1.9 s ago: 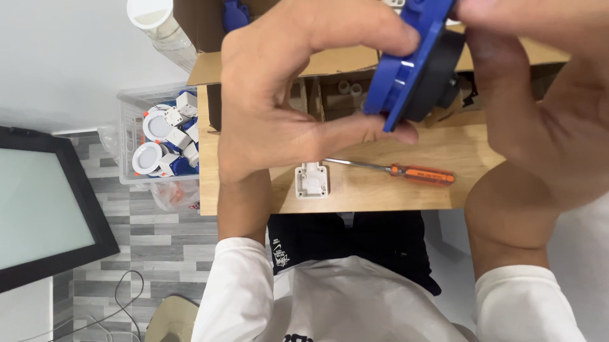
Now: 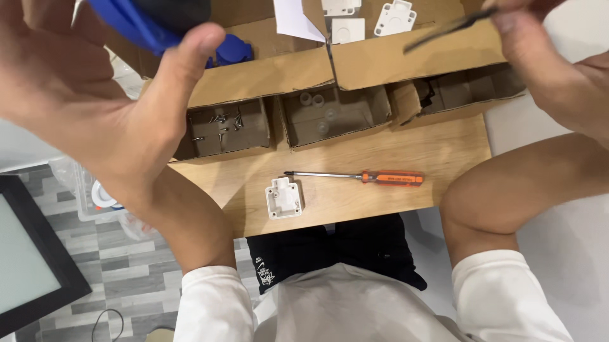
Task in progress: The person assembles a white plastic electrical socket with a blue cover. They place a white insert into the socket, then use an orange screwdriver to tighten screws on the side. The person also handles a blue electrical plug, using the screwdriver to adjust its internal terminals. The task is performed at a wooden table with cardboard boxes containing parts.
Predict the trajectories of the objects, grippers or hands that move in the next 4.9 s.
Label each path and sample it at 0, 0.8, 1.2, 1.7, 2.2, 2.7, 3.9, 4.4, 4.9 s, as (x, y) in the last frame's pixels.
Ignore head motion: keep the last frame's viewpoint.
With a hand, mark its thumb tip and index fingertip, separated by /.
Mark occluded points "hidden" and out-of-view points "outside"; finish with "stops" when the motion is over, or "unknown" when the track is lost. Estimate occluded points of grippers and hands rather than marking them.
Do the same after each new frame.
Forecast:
blue socket with flip cover and black terminal back: (152, 14) (123, 16) (132, 35) (146, 78) (155, 126) (225, 104) (233, 77) (230, 101) (204, 109)
orange-handled screwdriver: (362, 177) (362, 177) (362, 177) (366, 169) outside (392, 58) (387, 62) (385, 96) (383, 84)
left hand: outside (177, 37)/outside (179, 68)/outside (261, 174)/(107, 46) (275, 109)/(145, 73) (316, 73)/(249, 67) (283, 45)/(252, 34) (285, 82)/(262, 70) (278, 79)/(235, 80)
right hand: (510, 19)/(509, 20) (452, 95)/(467, 64) (341, 189)/(342, 170) (357, 176)/(347, 165) outside/(600, 29) (428, 45)/(397, 41) (406, 31)/(357, 41) (363, 99)/(331, 80) (382, 68)/(348, 60)

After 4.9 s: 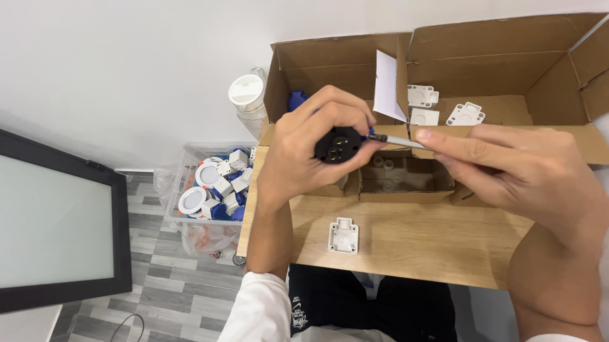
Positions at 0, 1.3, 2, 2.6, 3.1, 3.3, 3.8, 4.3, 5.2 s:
blue socket with flip cover and black terminal back: (340, 144) (352, 141) (344, 137) (355, 143) (359, 136) (357, 132) (368, 151) (345, 131) (377, 133)
orange-handled screwdriver: (447, 149) (441, 160) (461, 157) (475, 159) (483, 157) (479, 158) (471, 175) (509, 159) (455, 166)
left hand: (384, 137)/(363, 133) (388, 139)/(371, 129) (387, 132)/(364, 126) (390, 150)/(375, 130) (392, 146)/(377, 123) (394, 142)/(375, 121) (399, 157)/(387, 138) (386, 148)/(361, 110) (340, 104)/(406, 91)
right hand: (447, 146)/(424, 137) (432, 160)/(408, 144) (445, 145)/(420, 145) (446, 150)/(424, 149) (453, 132)/(426, 144) (455, 135)/(421, 143) (446, 171)/(423, 163) (484, 150)/(473, 133) (417, 163)/(420, 152)

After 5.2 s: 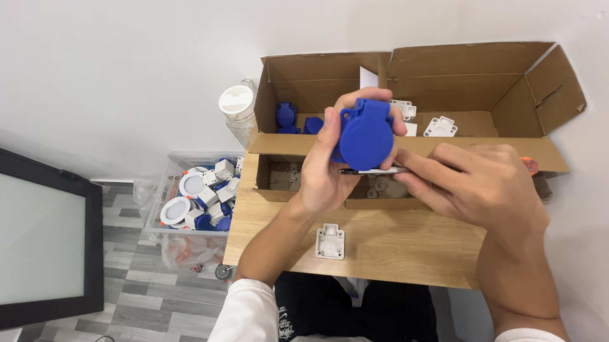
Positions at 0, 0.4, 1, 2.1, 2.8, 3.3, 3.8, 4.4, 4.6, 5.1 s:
blue socket with flip cover and black terminal back: (364, 137) (370, 132) (405, 153) (419, 153) (428, 163) (421, 164) (424, 162) (416, 162) (414, 156) (407, 135)
orange-handled screwdriver: (433, 169) (437, 164) (453, 173) (494, 161) (533, 129) (460, 178) (471, 168) (443, 174) (438, 174) (489, 153)
left hand: (332, 110)/(389, 100) (336, 115)/(383, 94) (371, 129)/(411, 118) (398, 132)/(432, 132) (406, 137)/(436, 152) (402, 131)/(438, 133) (402, 133)/(431, 142) (400, 128)/(422, 143) (399, 126)/(427, 137) (423, 165)/(404, 100)
right hand: (400, 167)/(402, 157) (406, 160)/(403, 148) (434, 164)/(431, 154) (455, 164)/(449, 129) (504, 126)/(478, 132) (397, 201)/(440, 147) (411, 195)/(442, 136) (400, 186)/(434, 141) (386, 181)/(430, 136) (448, 139)/(454, 111)

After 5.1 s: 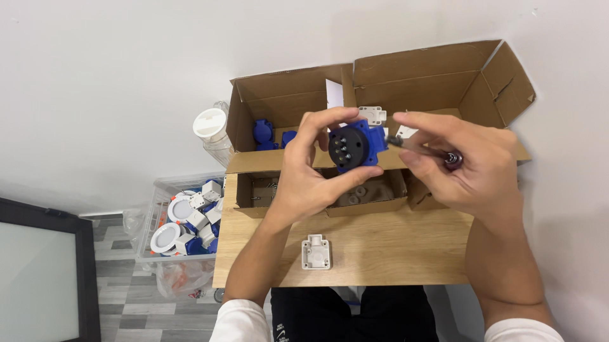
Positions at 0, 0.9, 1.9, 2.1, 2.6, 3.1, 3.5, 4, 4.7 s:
blue socket with flip cover and black terminal back: (354, 147) (365, 147) (259, 103) (254, 110) (266, 121) (259, 134) stops
orange-handled screwdriver: (440, 155) (419, 167) (335, 236) (333, 240) (338, 245) (347, 208) (421, 204) (433, 213) (436, 216)
white plastic socket housing: (316, 253) (316, 253) (316, 253) (312, 256) (315, 254) (313, 210) (355, 162) (360, 174) (351, 174)
left hand: (381, 172)/(354, 113) (364, 179)/(339, 112) (274, 112)/(253, 87) (272, 107)/(247, 106) (278, 123)/(262, 111) (289, 111)/(271, 106) (343, 199)/(331, 115) (358, 216)/(359, 132) (349, 226)/(339, 143)
right hand: (401, 145)/(402, 118) (397, 150)/(397, 131) (309, 255)/(313, 242) (313, 274)/(308, 243) (320, 281)/(307, 246) (329, 232)/(306, 204) (366, 189)/(383, 136) (370, 205)/(399, 164) (364, 209)/(392, 164)

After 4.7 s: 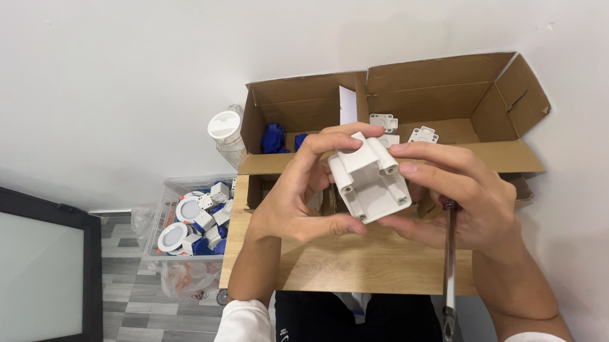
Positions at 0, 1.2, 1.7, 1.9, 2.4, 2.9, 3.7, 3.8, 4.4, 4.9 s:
orange-handled screwdriver: (451, 223) (450, 211) (438, 183) (434, 180) (430, 173) stops
white plastic socket housing: (369, 179) (370, 174) (365, 168) stops
left hand: (365, 230)/(358, 148) (369, 226)/(369, 140) (377, 218)/(373, 140) (376, 217)/(374, 139) (377, 207)/(373, 136) (372, 210)/(369, 134) (373, 209)/(373, 135) (373, 210)/(370, 134) (372, 212)/(369, 135) (366, 214)/(368, 136)
right hand: (378, 214)/(409, 170) (382, 208)/(401, 153) (375, 202)/(391, 144) (374, 201)/(389, 144) (375, 194)/(386, 137) (374, 194)/(384, 138) stops

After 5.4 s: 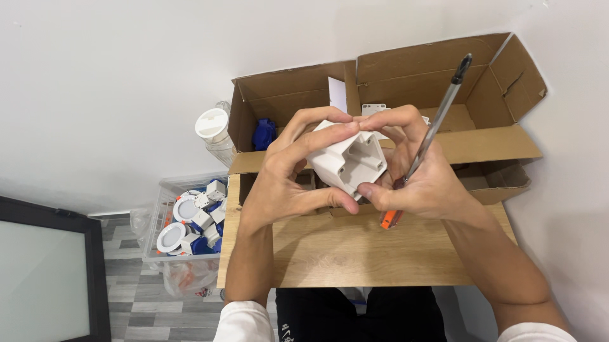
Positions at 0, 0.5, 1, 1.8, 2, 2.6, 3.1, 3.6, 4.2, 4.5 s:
orange-handled screwdriver: (415, 165) (420, 158) (474, 141) (468, 146) (460, 151) (442, 150) (431, 148) stops
white plastic socket housing: (346, 160) (347, 159) (336, 162) (341, 162) (343, 162) (357, 157) stops
left hand: (358, 208)/(352, 128) (354, 205)/(350, 128) (336, 212)/(322, 130) (345, 218)/(325, 140) (352, 217)/(331, 144) (378, 202)/(358, 148) (381, 186)/(369, 152) (383, 185)/(373, 157) (382, 181)/(377, 160) (379, 179)/(378, 161)
right hand: (360, 189)/(368, 132) (367, 179)/(368, 134) (414, 146)/(396, 126) (395, 167)/(408, 137) (387, 169)/(397, 141) (384, 153)/(381, 138) (386, 150)/(382, 136) (389, 152)/(384, 138) (394, 153)/(393, 144) (394, 155)/(394, 146)

